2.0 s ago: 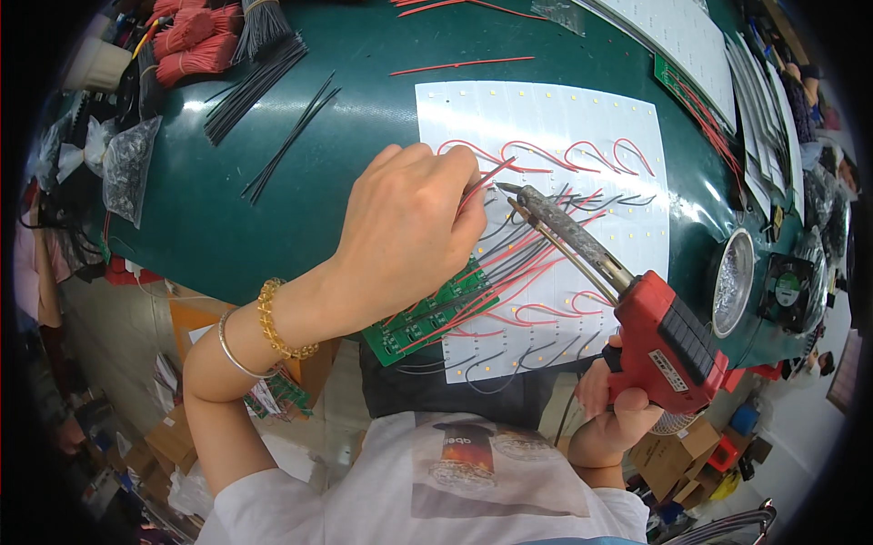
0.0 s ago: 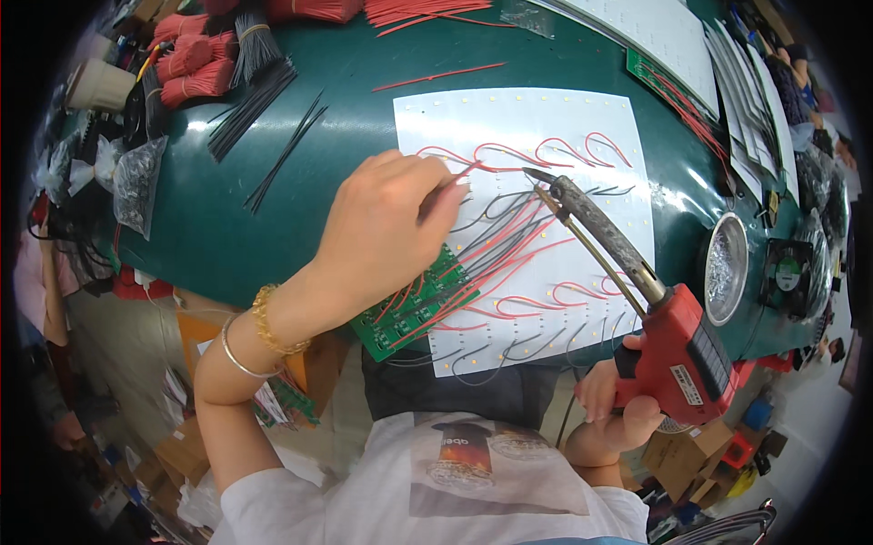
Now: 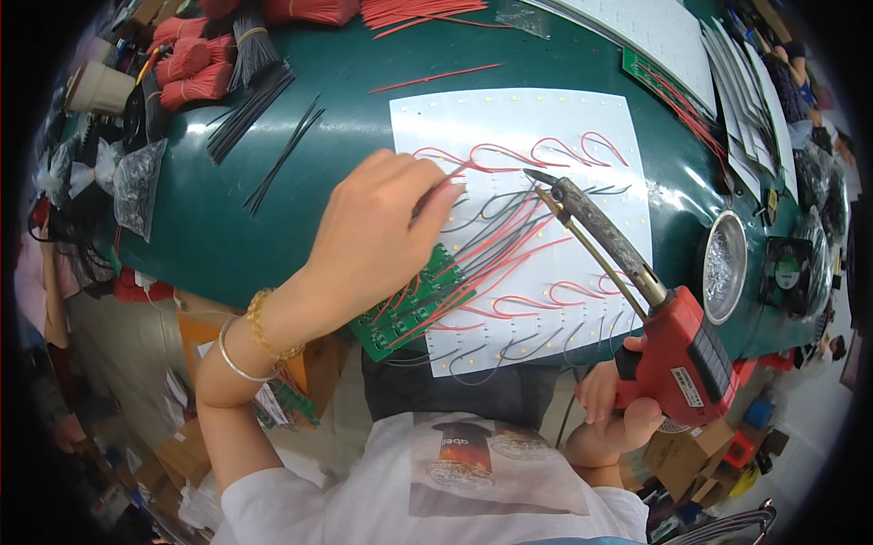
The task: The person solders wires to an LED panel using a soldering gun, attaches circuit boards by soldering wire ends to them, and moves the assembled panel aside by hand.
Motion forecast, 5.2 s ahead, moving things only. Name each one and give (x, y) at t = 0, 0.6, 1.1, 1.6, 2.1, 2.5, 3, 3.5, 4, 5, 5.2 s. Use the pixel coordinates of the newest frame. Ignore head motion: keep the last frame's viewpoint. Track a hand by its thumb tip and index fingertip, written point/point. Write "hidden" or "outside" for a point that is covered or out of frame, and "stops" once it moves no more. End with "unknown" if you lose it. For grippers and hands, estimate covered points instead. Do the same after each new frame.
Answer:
red soldering gun: (674, 328) (732, 264) (670, 266) (658, 324) (669, 331) (663, 313) (652, 321) (704, 348) (712, 363) (775, 279) (723, 217)
white LED panel: (524, 229) (524, 229) (524, 229) (524, 229) (524, 229) (524, 229) (524, 229) (524, 229) (524, 229) (562, 220) (545, 223)
green circuit board with wires: (413, 302) (413, 302) (413, 302) (413, 302) (413, 302) (413, 302) (413, 302) (413, 302) (443, 302) (508, 299) (523, 291)
left hand: (438, 194)/(437, 195) (578, 328)/(579, 321) (487, 185)/(478, 183) (495, 195)/(485, 196) (496, 195)/(486, 196) (495, 194)/(486, 195) (499, 184)/(489, 186) (499, 193)/(492, 189) (482, 281)/(506, 258) (571, 372)/(602, 371) (548, 355)/(574, 346)
right hand: (653, 410)/(629, 328) (731, 346)/(663, 260) (671, 351)/(595, 270) (642, 400)/(619, 337) (643, 403)/(626, 334) (656, 385)/(624, 324) (612, 393)/(622, 336) (680, 417)/(661, 344) (685, 425)/(666, 350) (758, 346)/(720, 277) (732, 275)/(663, 221)

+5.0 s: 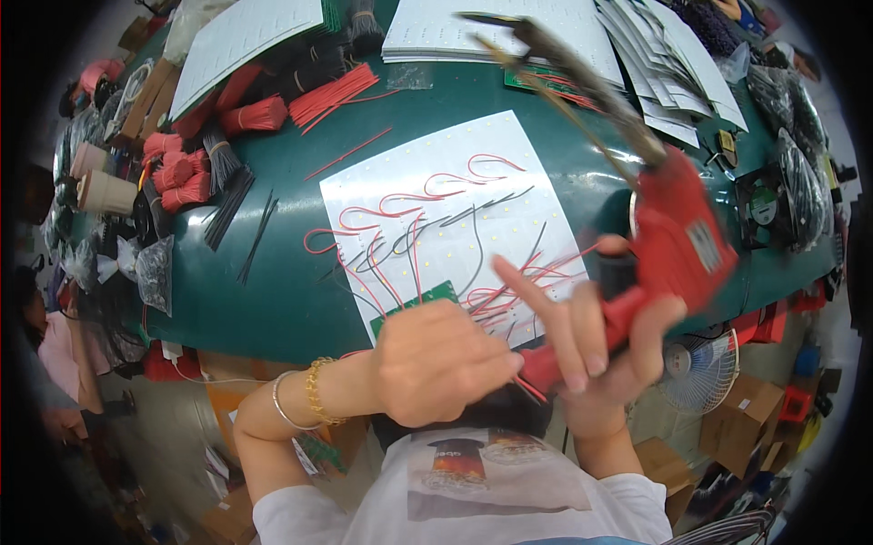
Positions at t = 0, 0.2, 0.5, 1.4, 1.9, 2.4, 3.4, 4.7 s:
red soldering gun: (674, 211) (605, 178) (619, 232) (636, 286) (624, 297) (637, 289) (655, 301) (685, 334)
white LED panel: (454, 236) (455, 243) (455, 249) (461, 254) stops
green circuit board with wires: (420, 308) (447, 302) (425, 336) (425, 336) (425, 336) (425, 336) (425, 336) (421, 359)
left hand: (494, 362)/(509, 353) (479, 352)/(495, 339) (459, 220)/(457, 221) (452, 223)/(449, 220) (454, 222)/(447, 222) (456, 226)/(448, 225) (453, 226)/(456, 218) (441, 275)/(436, 271)
right hand: (688, 288)/(599, 234) (637, 229)/(543, 207) (621, 286)/(561, 250) (639, 348)/(619, 302) (595, 362)/(610, 319) (632, 351)/(616, 306) (640, 369)/(623, 311) (665, 399)/(645, 332)

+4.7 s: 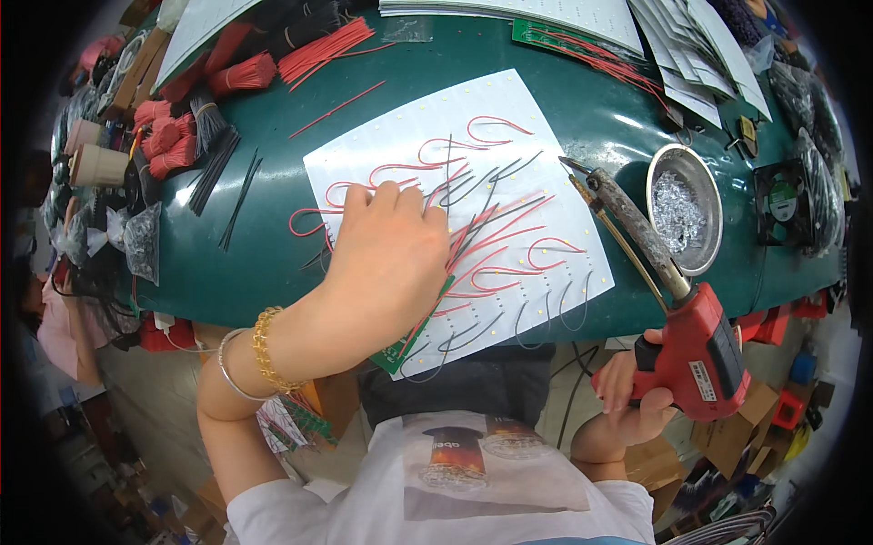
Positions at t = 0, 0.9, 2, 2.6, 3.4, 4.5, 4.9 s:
red soldering gun: (697, 328) hidden (715, 275) (706, 314) (673, 290) (679, 290) (665, 287)
white LED panel: (458, 219) (467, 232) (483, 234) (475, 228) stops
green circuit board with wires: (405, 334) (416, 331) (434, 337) (434, 307) stops
left hand: (429, 243)/(423, 238) (444, 281)/(468, 249) (530, 244)/(536, 222) (506, 181)/(500, 176) (506, 180)/(496, 180) (507, 173)/(501, 170) (512, 181)/(506, 183)

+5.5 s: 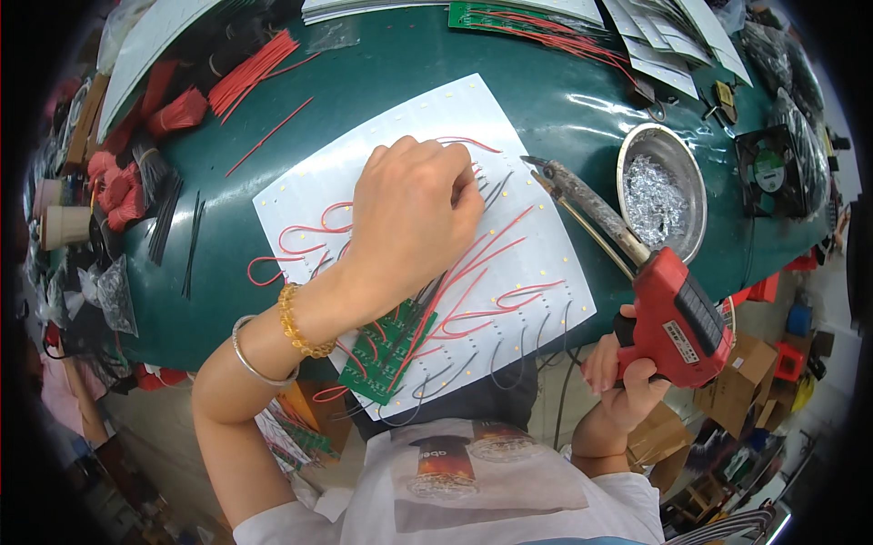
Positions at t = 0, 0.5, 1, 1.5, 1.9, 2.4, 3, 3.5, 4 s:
red soldering gun: (671, 294) (687, 302) (699, 274) (645, 200) (658, 204) (709, 285) (726, 369) (657, 232) (665, 259)
white LED panel: (427, 244) (428, 237) (427, 196) stops
green circuit board with wires: (387, 347) (387, 347) (393, 287) (395, 288) (395, 288) (395, 288) (395, 288) (386, 271) (344, 192)
green circuit board with wires: (494, 18) (494, 18) (494, 18) (494, 18) (494, 18) (494, 18) (520, 139) (518, 187) (518, 187)
left hand: (464, 184)/(453, 192) (458, 164)/(446, 167) (459, 121)/(450, 121) (462, 122)/(456, 125) (460, 123)/(453, 125) (461, 72)/(436, 77) (459, 178)/(454, 159) (390, 302)/(391, 263) (364, 234)/(362, 225)
right hand: (650, 363)/(628, 298) (666, 370)/(637, 301) (669, 359)/(661, 275) (636, 262)/(626, 227) (647, 270)/(626, 229) (693, 348)/(661, 282) (691, 413)/(685, 341) (643, 297)/(597, 241) (647, 315)/(604, 250)

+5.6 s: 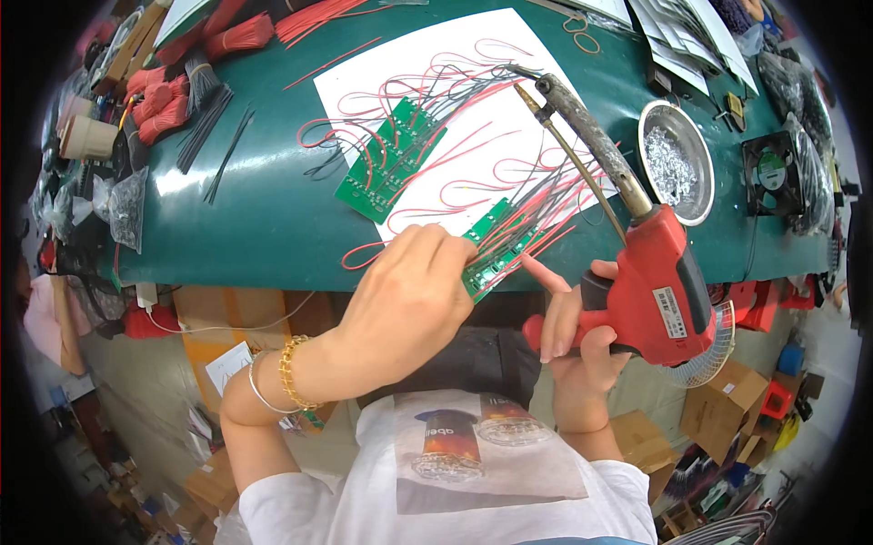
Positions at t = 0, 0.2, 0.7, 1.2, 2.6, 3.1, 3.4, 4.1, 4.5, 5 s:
red soldering gun: (659, 266) (663, 269) (598, 239) (579, 262) (616, 351) (617, 349) (625, 353) (619, 354) (617, 355) (632, 333)
green circuit board with wires: (494, 248) (494, 254) (427, 275) (404, 289) (416, 294) (416, 296) (418, 297) (419, 296) (416, 300) (425, 297)
left hand: (448, 278)/(466, 258) (450, 285)/(458, 272) (387, 266)/(386, 248) (353, 254)/(348, 220) (386, 275)/(379, 269) (384, 275)/(380, 270) (385, 272)/(383, 264) (384, 278)/(381, 269) stops
right hand: (609, 331)/(594, 242) (611, 345)/(602, 248) (554, 318)/(525, 234) (524, 354)/(509, 250) (570, 393)/(575, 399) (578, 442)/(556, 341) (600, 443)/(571, 340) (566, 411)/(564, 407) (578, 396)/(575, 389) (580, 421)/(566, 320)

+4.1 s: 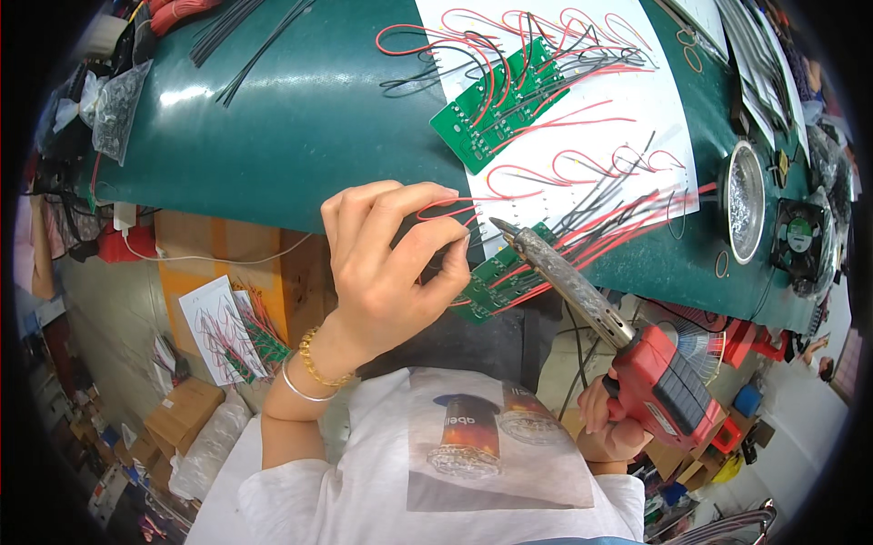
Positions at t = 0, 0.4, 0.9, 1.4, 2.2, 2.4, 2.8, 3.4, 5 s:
red soldering gun: (653, 367) (644, 365) (695, 358) (673, 276) (665, 304) (672, 308) (722, 290) (711, 257) (698, 347)
green circuit board with wires: (503, 277) (499, 280) (508, 278) (507, 258) (511, 260) (518, 258) (520, 285) (508, 272) (523, 267)
left hand: (441, 239)/(449, 230) (444, 239)/(451, 236) (446, 239)/(452, 237) (478, 286)/(488, 267) (484, 284)/(501, 270) (490, 271)/(505, 264) (505, 269)/(505, 245) (496, 207)/(500, 197) (493, 231)/(497, 221)
right hand: (594, 414)/(590, 408) (599, 397)/(597, 390) (639, 435)/(628, 327) (623, 368)/(598, 241) (569, 362)/(568, 305) (563, 362)/(567, 347) (667, 399)/(623, 247) (692, 358)/(624, 235) (682, 414)/(654, 366)

